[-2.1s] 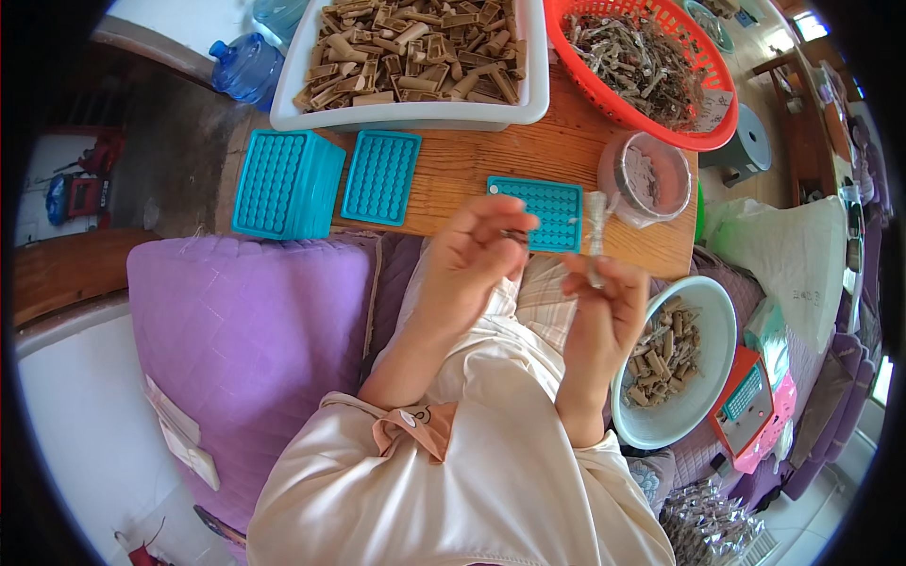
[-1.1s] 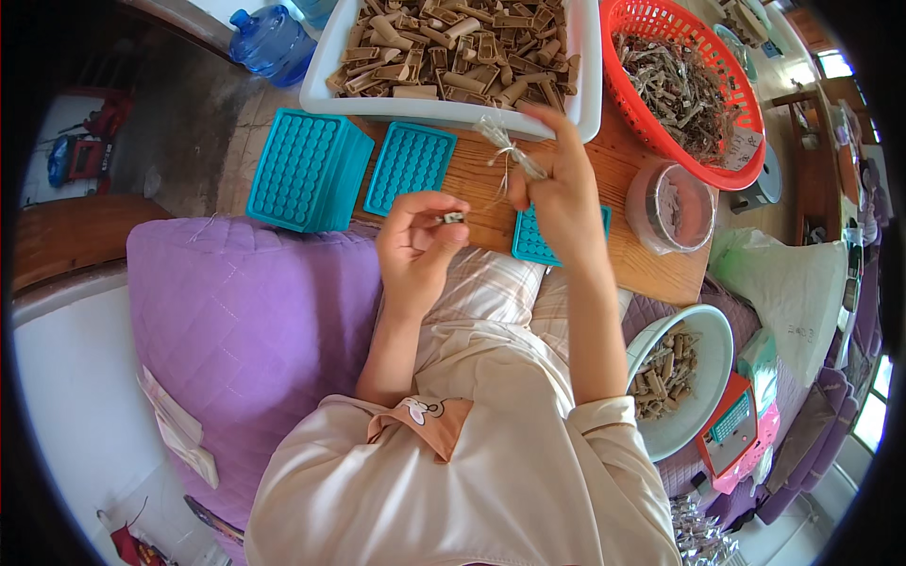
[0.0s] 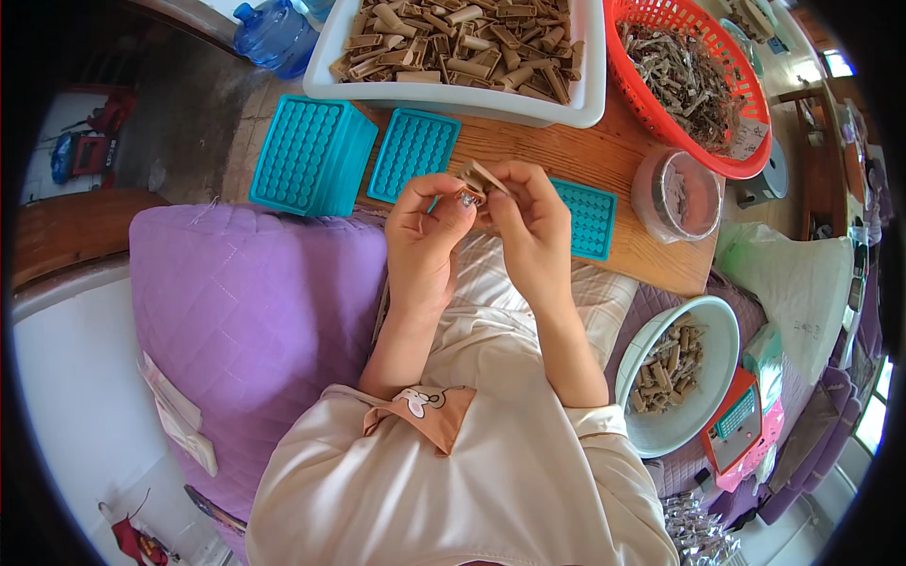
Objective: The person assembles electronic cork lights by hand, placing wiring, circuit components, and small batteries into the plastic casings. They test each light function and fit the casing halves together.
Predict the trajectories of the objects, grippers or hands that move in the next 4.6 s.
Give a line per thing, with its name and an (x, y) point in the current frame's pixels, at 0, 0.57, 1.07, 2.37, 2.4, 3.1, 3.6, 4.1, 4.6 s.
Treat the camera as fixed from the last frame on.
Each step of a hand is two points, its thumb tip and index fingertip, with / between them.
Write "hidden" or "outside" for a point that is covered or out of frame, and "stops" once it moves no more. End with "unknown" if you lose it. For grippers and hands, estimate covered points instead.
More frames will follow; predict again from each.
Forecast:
LED wire bundle with circuit board: (469, 201) (497, 208) hidden hidden hidden hidden hidden hidden (432, 242)
brown cork casing half: (484, 180) (506, 207) (502, 217) (520, 236) (522, 238) (485, 229) (505, 238) (481, 242) (403, 272)
empty teal battery tray: (580, 219) (580, 219) (580, 219) (580, 219) (580, 219) (580, 219) (580, 219) (556, 214) (484, 178)
left hand: (468, 205)/(457, 183) (491, 212)/(479, 199) (509, 230)/(524, 205) (526, 246)/(523, 208) (524, 248)/(525, 211) (488, 230)/(489, 199) (507, 236)/(513, 210) (483, 237)/(494, 216) (387, 271)/(408, 235)
right hand: (497, 185)/(492, 174) (513, 222)/(508, 203) (500, 236)/(490, 220) (526, 246)/(535, 212) (525, 250)/(528, 216) (534, 188)/(539, 172) (523, 237)/(526, 225) (573, 253)/(568, 184) (488, 218)/(514, 166)

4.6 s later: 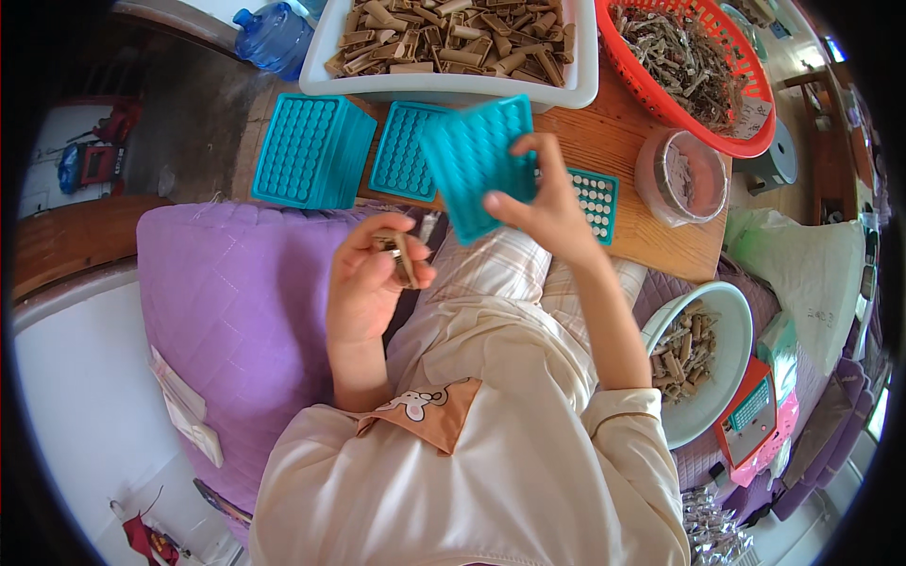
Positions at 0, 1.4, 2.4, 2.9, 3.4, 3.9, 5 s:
brown cork casing half: (399, 258) (504, 263) (516, 263) (502, 253) (531, 262) (529, 268) (514, 259)
empty teal battery tray: (478, 163) (415, 150) stops
teal tray full of button batteries: (589, 205) (549, 209) stops
left hand: (382, 257)/(404, 221) (507, 258)/(522, 237) (522, 261)/(527, 234) (504, 245)/(516, 231) (532, 269)/(539, 243) (531, 284)/(536, 258) (515, 268)/(530, 245)
right hand: (487, 203)/(511, 151) (603, 201)/(598, 185) (535, 264)/(535, 252) (602, 219)/(601, 210) (548, 262)/(555, 253) (541, 281)/(545, 265) (537, 30)/(531, 21)

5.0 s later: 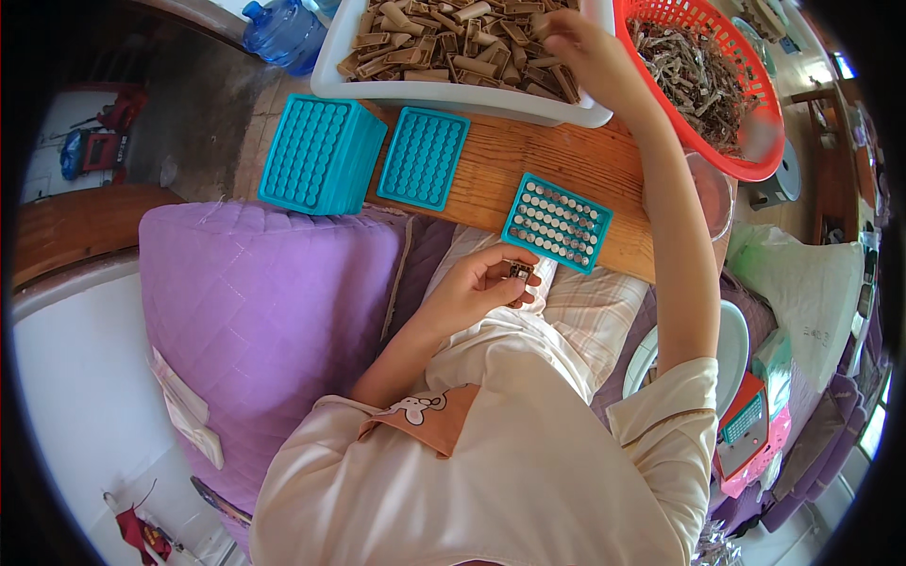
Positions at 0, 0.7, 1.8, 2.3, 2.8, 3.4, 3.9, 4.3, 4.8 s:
LED wire bundle with circuit board: hidden (498, 206) (498, 215) (510, 219) (518, 231) (524, 227) (533, 230) (530, 234) (536, 240)
brown cork casing half: (520, 273) (512, 239) (515, 247) (526, 261) (548, 285) (544, 275) (546, 282) (547, 283) (536, 292)
brown cork casing half: (542, 25) (559, 245) (524, 251) (535, 267) (561, 288) (559, 279) (562, 288) (559, 291) (549, 293)
left hand: (521, 282)/(536, 260) (505, 246)/(508, 206) (534, 269)/(523, 222) (539, 281)/(539, 239) (550, 304)/(556, 254) (543, 292)/(552, 247) (543, 303)/(560, 251) (551, 311)/(562, 259) (552, 318)/(565, 284)
right hand: (554, 42)/(548, 32) (576, 259)/(567, 245) (532, 267)/(541, 260) (538, 273)/(548, 257) (544, 288)/(558, 279) (546, 293)/(560, 280) (556, 303)/(577, 283) (551, 302)/(569, 292) (519, 312)/(534, 285)

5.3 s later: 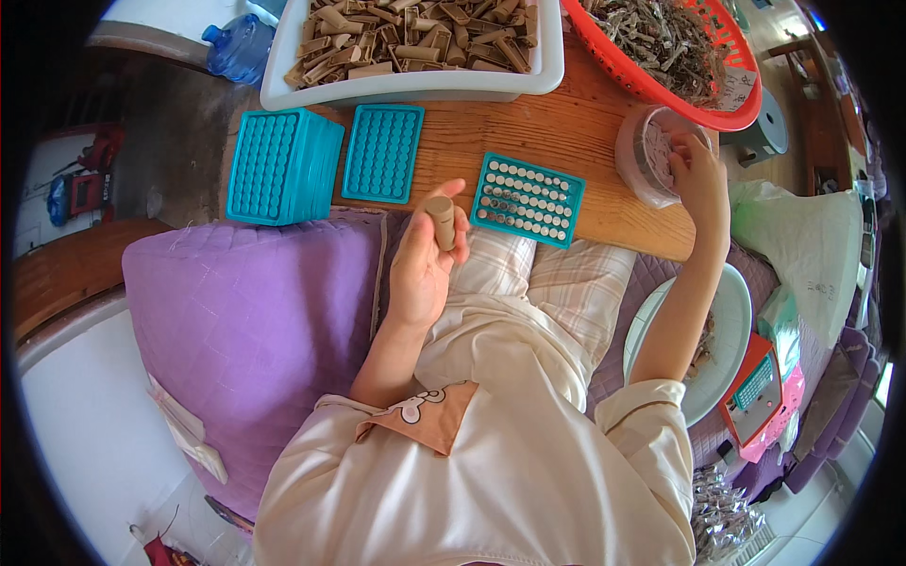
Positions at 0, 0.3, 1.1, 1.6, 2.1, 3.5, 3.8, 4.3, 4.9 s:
LED wire bundle with circuit board: hidden hidden hidden (520, 291) (507, 308) hidden (497, 229) (652, 244) hidden
brown cork casing half: (439, 222) (473, 232) (491, 236) (507, 250) (509, 258) (527, 263) (510, 281) (635, 324) hidden
brown cork casing half: (447, 221) (482, 228) (500, 236) (516, 249) (518, 257) (534, 258) (511, 270) (635, 315) hidden
small white pull tab: hidden hidden (691, 147) (700, 153) (590, 210) (553, 218) hidden hidden hidden
left hand: (422, 217)/(458, 193) (460, 226)/(480, 201) (477, 221)/(503, 207) (490, 232)/(516, 216) (478, 233)/(523, 227) (512, 256)/(534, 232) (489, 300)/(486, 262) (546, 340)/(558, 337) (474, 42)/(478, 27)
right hand: (678, 152)/(680, 139) (656, 143)/(654, 132) (697, 151)/(694, 142) (701, 154)/(698, 149) (614, 209)/(622, 175) (562, 228)/(567, 216) (590, 281)/(558, 285) (687, 330)/(643, 306) (733, 260)/(731, 239)

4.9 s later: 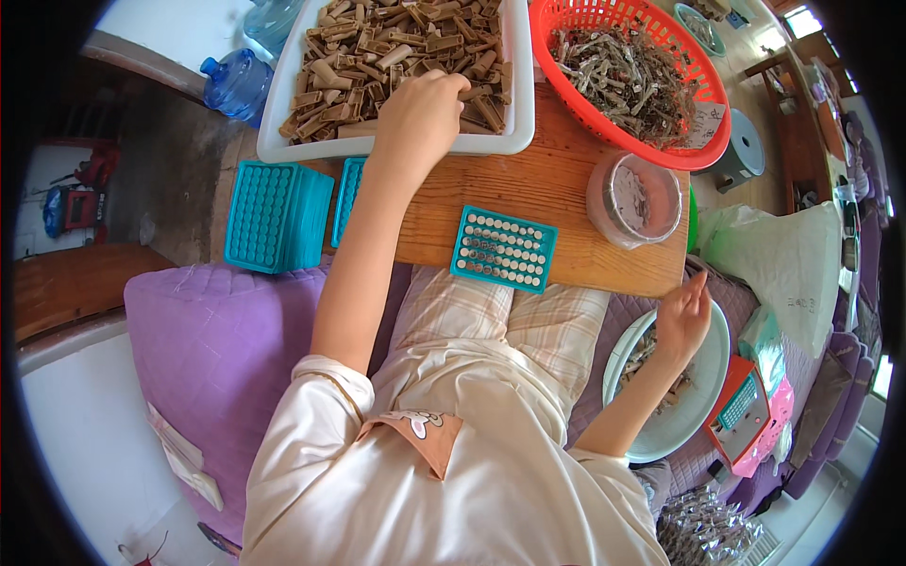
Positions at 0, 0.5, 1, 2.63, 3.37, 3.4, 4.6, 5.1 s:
brown cork casing half: hidden hidden (481, 198) (484, 299) stops
LED wire bundle with circuit board: hidden hidden hidden hidden hidden hidden (711, 33) (721, 86)
left hand: (456, 103)/(460, 87) (450, 90)/(459, 80) (482, 214)/(503, 185) (489, 318)/(499, 297) stops
right hand: (705, 292)/(703, 272) (658, 96)/(653, 77) (695, 64)/(695, 53) (726, 58)/(716, 44) (689, 87)/(688, 75) (681, 110)/(681, 101) (730, 48)/(723, 42) (740, 85)/(723, 77)

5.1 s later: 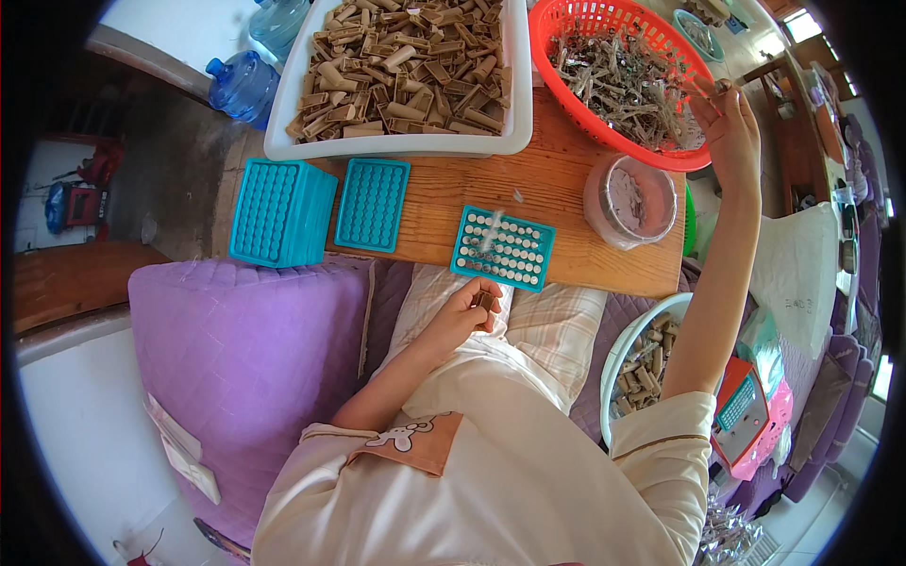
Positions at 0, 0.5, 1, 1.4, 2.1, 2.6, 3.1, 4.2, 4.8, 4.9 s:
brown cork casing half: (484, 300) (473, 316) (474, 337) (497, 315) (510, 323) (503, 313) (508, 311) (479, 298) (487, 286) (485, 282)
LED wire bundle with circuit board: (715, 89) (518, 294) (512, 331) (515, 324) (515, 341) (505, 336) (510, 324) (485, 355) (488, 292) (487, 287)
LED wire bundle with circuit board: (491, 231) (449, 223) stops
left hand: (488, 318)/(499, 298) (497, 320)/(506, 291) (511, 344)/(507, 318) (490, 326)/(508, 293) (512, 348)/(519, 297) (503, 330)/(514, 290) (504, 322)/(523, 293) (457, 286)/(483, 269) (494, 298)/(498, 271) (487, 291)/(495, 265)
right hand: (734, 88)/(718, 80) (551, 299)/(539, 276) (524, 340)/(526, 321) (516, 334)/(530, 324) (517, 346)/(532, 340) (511, 341)/(517, 333) (510, 339)/(514, 325) (516, 320)/(506, 284) (495, 298)/(500, 267) (496, 294)/(498, 268)

